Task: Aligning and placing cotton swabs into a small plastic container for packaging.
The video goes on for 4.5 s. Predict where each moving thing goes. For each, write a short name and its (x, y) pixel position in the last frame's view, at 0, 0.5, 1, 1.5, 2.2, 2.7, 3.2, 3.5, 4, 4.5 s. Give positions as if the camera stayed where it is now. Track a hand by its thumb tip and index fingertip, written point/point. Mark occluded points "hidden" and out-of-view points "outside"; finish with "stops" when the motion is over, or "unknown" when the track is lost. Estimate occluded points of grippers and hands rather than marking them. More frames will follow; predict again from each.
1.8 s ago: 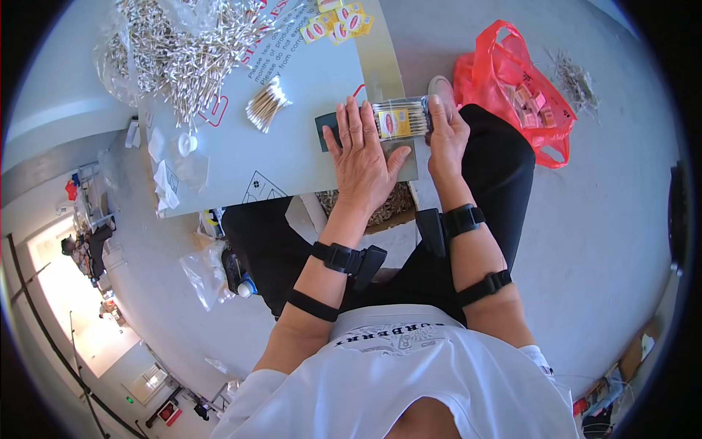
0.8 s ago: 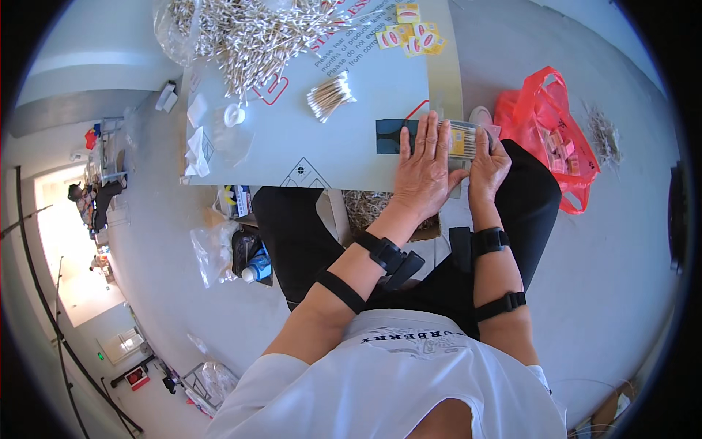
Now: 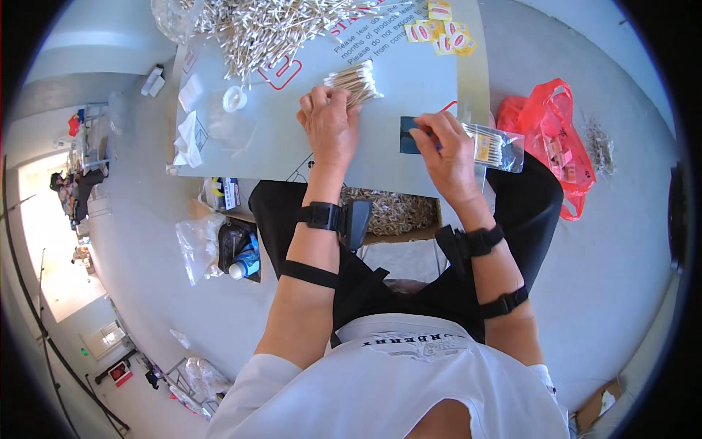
bunch of cotton swabs: (342, 90) (392, 129) (399, 151) (402, 139) (408, 136) (393, 134) (399, 134) (397, 134) (401, 135) (395, 132)
left hand: (355, 111)/(349, 96) (392, 145)/(381, 114) (411, 188)/(386, 135) (421, 170)/(386, 120) (415, 174)/(399, 123) (380, 123)/(362, 93) (397, 161)/(388, 117) (385, 138)/(387, 126) (381, 135)/(385, 132) (379, 109)/(381, 104)
right hand: (416, 133)/(421, 125) (405, 137)/(400, 119) (434, 149)/(429, 136) (435, 136)/(429, 118) (442, 128)/(432, 112) (431, 115)/(429, 98) (417, 150)/(415, 138) stops

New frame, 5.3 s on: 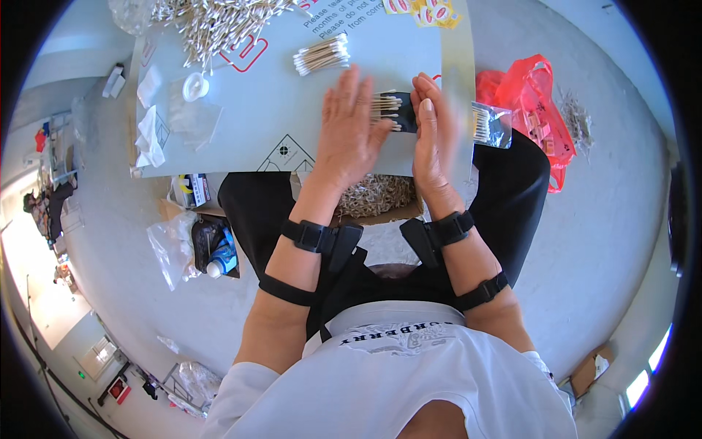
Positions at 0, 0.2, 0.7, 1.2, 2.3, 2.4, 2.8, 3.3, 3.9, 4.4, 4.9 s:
bunch of cotton swabs: (382, 110) (380, 111) (373, 111) (385, 114) (386, 115) (385, 114) (385, 114) (386, 114) (386, 115) (386, 115) (391, 124)
left hand: (393, 122)/(368, 75) (355, 94)/(338, 67) (350, 96)/(355, 86) (374, 103)/(375, 69) (396, 144)/(376, 83) (396, 143)/(376, 83) unknown
right hand: (423, 100)/(418, 80) (420, 91)/(414, 70) (395, 105)/(393, 91) (405, 98)/(404, 84) (402, 126)/(402, 117) (402, 126)/(402, 117) (402, 128)/(400, 114) (398, 130)/(397, 121) (398, 125)/(398, 109) (396, 120)/(400, 107) (364, 66)/(363, 61)

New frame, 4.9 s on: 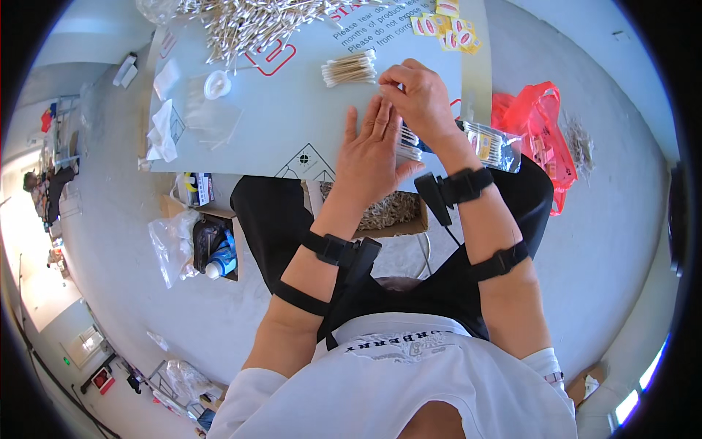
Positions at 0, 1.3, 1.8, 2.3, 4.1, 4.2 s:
bunch of cotton swabs: (407, 142) (405, 146) (407, 145) (400, 141) (430, 134) (429, 134)
left hand: (414, 163)/(394, 107) (416, 165)/(393, 108) (417, 165)/(394, 110) (382, 117)/(387, 107) unknown
right hand: (387, 84)/(386, 78) (377, 86)/(377, 84) (414, 80)/(412, 73) (435, 126)/(430, 110) (442, 152)/(446, 151) (442, 150)/(446, 150)

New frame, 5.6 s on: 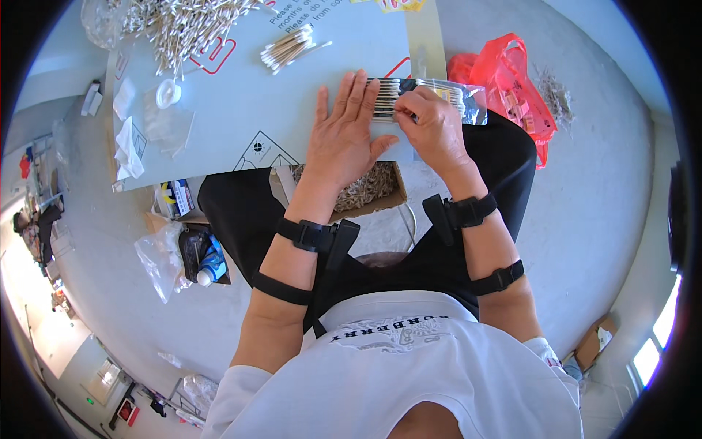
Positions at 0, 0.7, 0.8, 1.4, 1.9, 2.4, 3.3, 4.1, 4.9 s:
clear plastic swab packet with yellow label: (456, 101) (456, 101) (456, 101) (443, 100) (435, 98) (431, 98) (439, 101) (441, 102) (456, 101)
dark flat card: (405, 88) (405, 88) (405, 88) (405, 88) (405, 88) (405, 88) (405, 88) (405, 88) (355, 90)
bunch of cotton swabs: (385, 99) (386, 99) (386, 99) (393, 98) (413, 99) (410, 98) hidden hidden hidden
right hand: (399, 111)/(402, 111) (395, 125)/(397, 99) (394, 123)/(397, 91) (427, 109)/(445, 72) (422, 114)/(437, 74) (422, 111)/(434, 74) (457, 81)/(443, 89) (486, 85)/(482, 83) (349, 97)/(344, 70)

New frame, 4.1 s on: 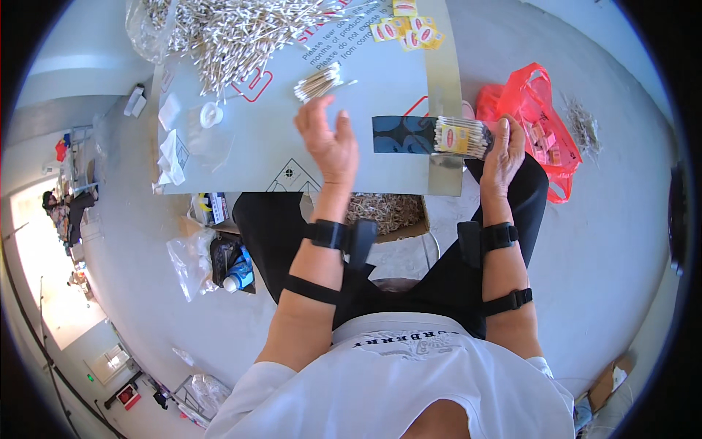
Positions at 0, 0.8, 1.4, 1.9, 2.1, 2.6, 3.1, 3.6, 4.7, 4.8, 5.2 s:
dark flat card: (403, 134) (372, 128) (374, 136) (376, 134) (377, 133) (377, 132) (385, 132) (386, 138) stops
bunch of cotton swabs: hidden (356, 121) (356, 125) (365, 118) (372, 128) (358, 130) (377, 128) (378, 131) (376, 135) stops
left hand: (346, 112)/(332, 96) (344, 122)/(338, 109) (344, 123)/(343, 117) (379, 137)/(351, 95) (379, 151)/(359, 108) (326, 104)/(326, 96) (391, 149)/(362, 107) (389, 146)/(361, 102) (379, 149)/(361, 112) (381, 153)/(363, 116) (386, 152)/(363, 113)
right hand: (503, 120)/(502, 117) (374, 131)/(369, 106) (371, 138)/(376, 128) (396, 117)/(394, 103) (399, 119)/(397, 105) (393, 124)/(392, 108) (406, 113)/(402, 105) (410, 120)/(401, 105) (373, 97)/(375, 93) (372, 96)/(376, 93) (369, 101)/(372, 98)

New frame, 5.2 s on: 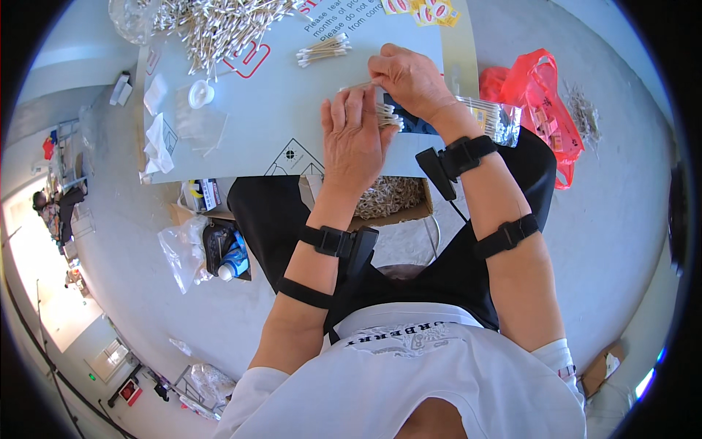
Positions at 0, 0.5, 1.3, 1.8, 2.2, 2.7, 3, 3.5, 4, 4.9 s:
dark flat card: (409, 120) (408, 113) (409, 114) (411, 112) (413, 110) (418, 104) stops
bunch of cotton swabs: (386, 115) (391, 100) (390, 118) (393, 112) (394, 113) (381, 114) (382, 112) hidden hidden (391, 115)
left hand: (394, 131)/(370, 89) (401, 114)/(375, 63) (399, 133)/(379, 84) (396, 133)/(385, 87) (409, 153)/(387, 94) (370, 110)/(339, 74) (345, 90)/(338, 63) unknown
right hand: (376, 77)/(380, 74) (407, 97)/(405, 85) (412, 131)/(412, 101) (406, 128)/(404, 95) (421, 125)/(422, 99) (426, 107)/(426, 80) (420, 94)/(415, 72) (416, 125)/(414, 118) (412, 127)/(411, 120) (410, 122)/(408, 105)

